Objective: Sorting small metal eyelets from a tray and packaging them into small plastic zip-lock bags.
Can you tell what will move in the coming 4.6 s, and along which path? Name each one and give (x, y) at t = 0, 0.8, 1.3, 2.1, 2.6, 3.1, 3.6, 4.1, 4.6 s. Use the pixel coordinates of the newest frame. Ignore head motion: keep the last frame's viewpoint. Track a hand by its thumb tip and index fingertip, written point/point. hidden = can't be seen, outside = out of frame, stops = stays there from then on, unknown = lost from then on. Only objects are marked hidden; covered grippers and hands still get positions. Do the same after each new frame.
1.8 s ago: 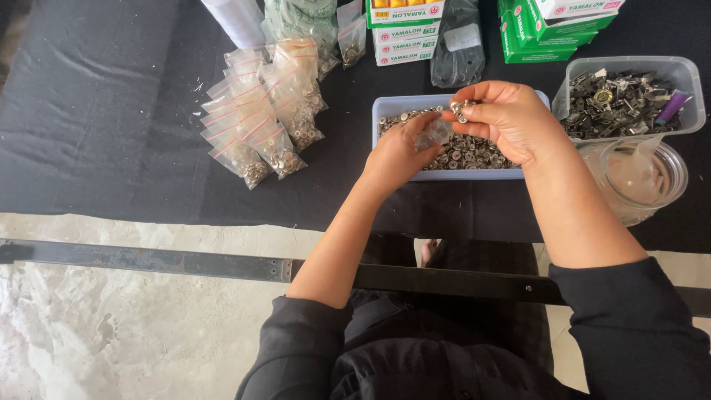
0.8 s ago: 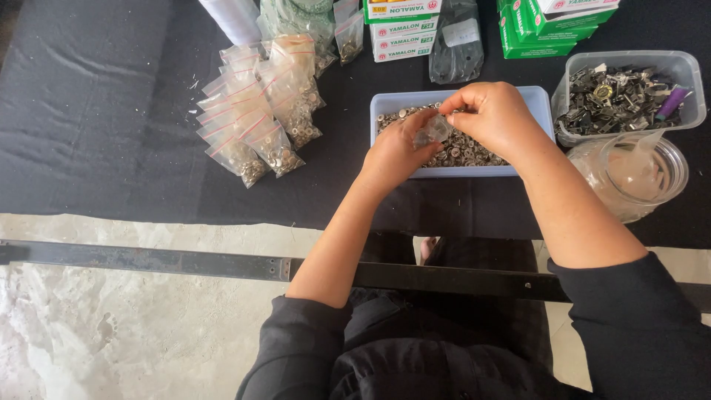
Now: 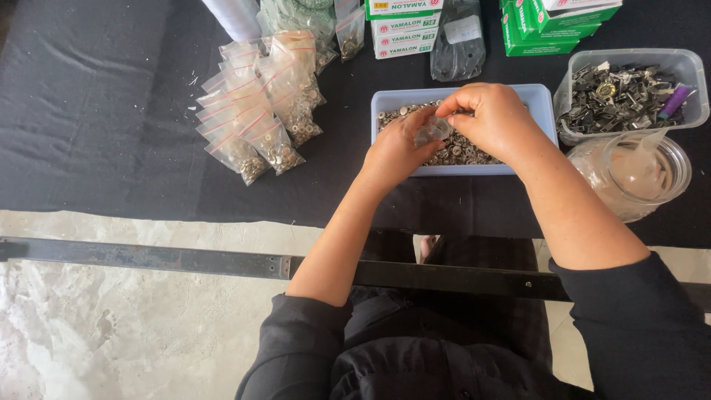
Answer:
small clear zip-lock bag: (434, 130) (434, 128) (423, 120) (458, 172) (392, 170) (324, 60) (319, 52) (323, 49) (364, 90)
left hand: (439, 149)/(433, 110) (440, 147)/(433, 110) (429, 124)/(424, 86) (473, 192)/(477, 176) (386, 168)/(396, 171) (314, 56)/(325, 50) (300, 51)/(306, 26) (318, 50)/(299, 17) (424, 160)/(417, 124)
right hand: (454, 119)/(440, 115) (461, 111)/(445, 114) (482, 127)/(472, 116) (471, 155)/(476, 154) (481, 209)/(478, 194) (478, 235)/(472, 226) (477, 237)/(471, 230) (481, 235)/(475, 228) (637, 168)/(663, 159)

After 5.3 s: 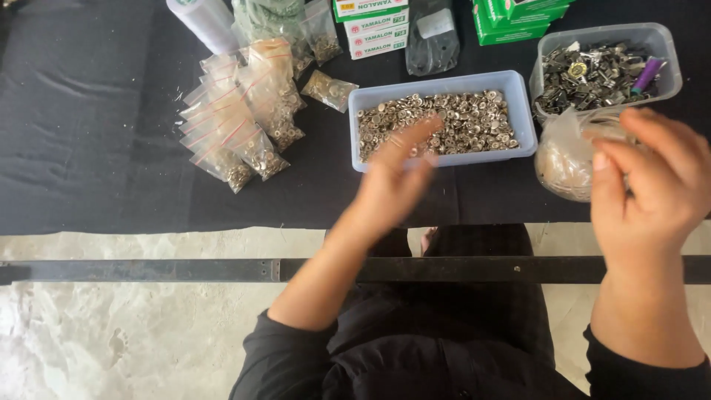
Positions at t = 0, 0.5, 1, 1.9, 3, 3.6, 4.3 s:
small clear zip-lock bag: (330, 90) (328, 82) (313, 68) (299, 59) stops
small clear zip-lock bag: (570, 138) (470, 194) (489, 191) (566, 175) (419, 202) (418, 196) (442, 207)
left hand: (428, 155)/(434, 123) (346, 99)/(355, 86) (305, 58)/(314, 54) (278, 44)/(282, 35) (409, 167)/(423, 164) (419, 183)/(424, 177) (447, 219)/(447, 198)
right hand: (606, 151)/(598, 147) (483, 216)/(477, 214) (502, 192)/(500, 200) (601, 198)/(602, 176) (436, 217)/(427, 221) (451, 219)/(440, 217) (448, 237)/(437, 211)

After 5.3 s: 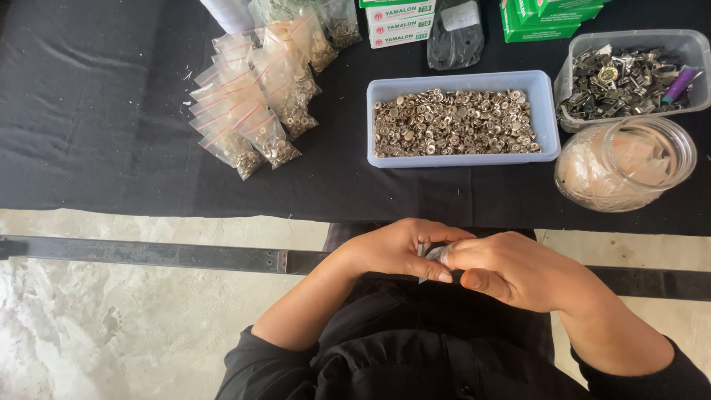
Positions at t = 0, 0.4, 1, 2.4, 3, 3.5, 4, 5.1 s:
small clear zip-lock bag: (433, 259) (425, 214) (415, 93) (430, 109) stops
pinch of metal eyelets: hidden hidden (446, 135) (474, 89) (464, 88) (462, 89) (460, 87) (454, 94)
left hand: (449, 281)/(479, 246) (426, 218)/(440, 191) (424, 95)/(417, 66) (437, 125)/(433, 90) (437, 124)/(434, 92) stops
right hand: (465, 278)/(465, 286) (474, 165)/(460, 159) (441, 150)/(443, 143) (474, 93)/(466, 80) (454, 96)/(449, 85) (451, 99)/(444, 88) (452, 105)/(443, 90) (449, 103)/(440, 94)

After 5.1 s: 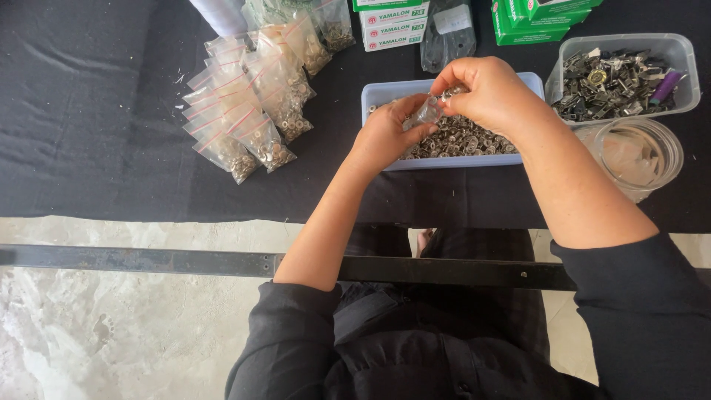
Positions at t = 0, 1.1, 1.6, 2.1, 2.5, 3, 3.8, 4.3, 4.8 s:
small clear zip-lock bag: (424, 112) (425, 114) (419, 113) (404, 98) (409, 105) (431, 117) (431, 121) stops
pinch of metal eyelets: (450, 97) (438, 105) hidden hidden hidden hidden hidden hidden hidden
pinch of metal eyelets: hidden hidden (462, 137) (451, 136) (454, 140) (476, 114) (478, 115) (455, 116) hidden
left hand: (433, 127)/(433, 99) (433, 127)/(426, 97) (431, 119)/(424, 89) (389, 85)/(411, 66) (400, 89)/(415, 75) (440, 132)/(438, 99) (440, 139)/(442, 104) stops
right hand: (444, 105)/(436, 96) (441, 95)/(421, 100) (462, 143)/(461, 130) (451, 146)/(445, 136) (454, 147)/(450, 140) (476, 115)/(474, 102) (483, 116)/(482, 102) (459, 114)/(453, 106) (457, 116)/(441, 110)

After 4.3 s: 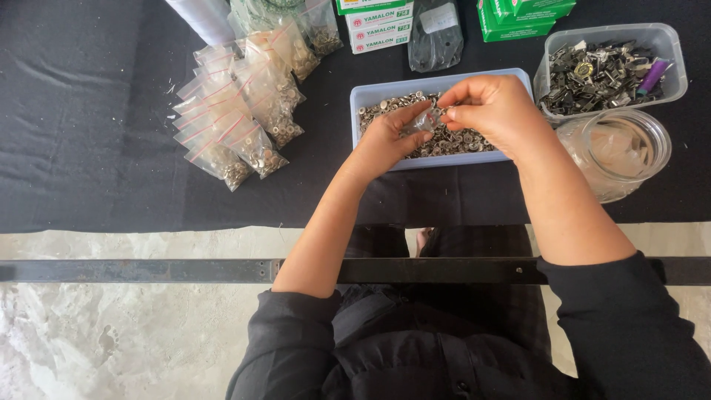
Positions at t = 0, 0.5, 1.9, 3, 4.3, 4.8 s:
small clear zip-lock bag: (423, 121) (422, 123) (445, 149) (448, 176) (309, 71) (304, 65)
left hand: (429, 135)/(431, 103) (430, 139)/(430, 106) (456, 170)/(457, 151) (444, 171)/(453, 182) (299, 60)/(303, 48) (284, 55)/(269, 28)
right hand: (447, 113)/(441, 106) (446, 115)/(430, 110) (465, 139)/(456, 119) (467, 168)/(472, 143) (460, 212)/(456, 201) (459, 213)/(455, 203)

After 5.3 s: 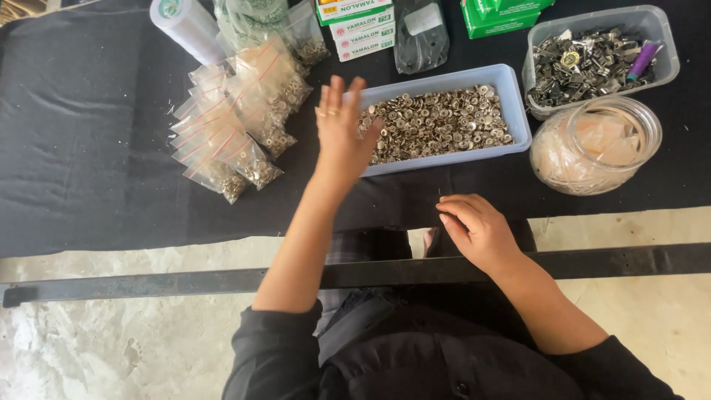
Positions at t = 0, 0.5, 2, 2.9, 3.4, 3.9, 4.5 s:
small clear zip-lock bag: hidden hidden (395, 110) (407, 127) (407, 143) (370, 108) (370, 102)
left hand: (372, 120)/(359, 83) (397, 144)/(392, 129) (380, 101)/(403, 82) (420, 133)/(423, 109) (409, 145)/(418, 112) (374, 115)/(367, 80) (379, 112)/(364, 77)
right hand: (444, 214)/(439, 206) (596, 139)/(599, 133) (400, 155)/(403, 150) (414, 132)/(408, 124) (421, 143)/(406, 138) (433, 110)/(432, 95) (417, 155)/(417, 124)

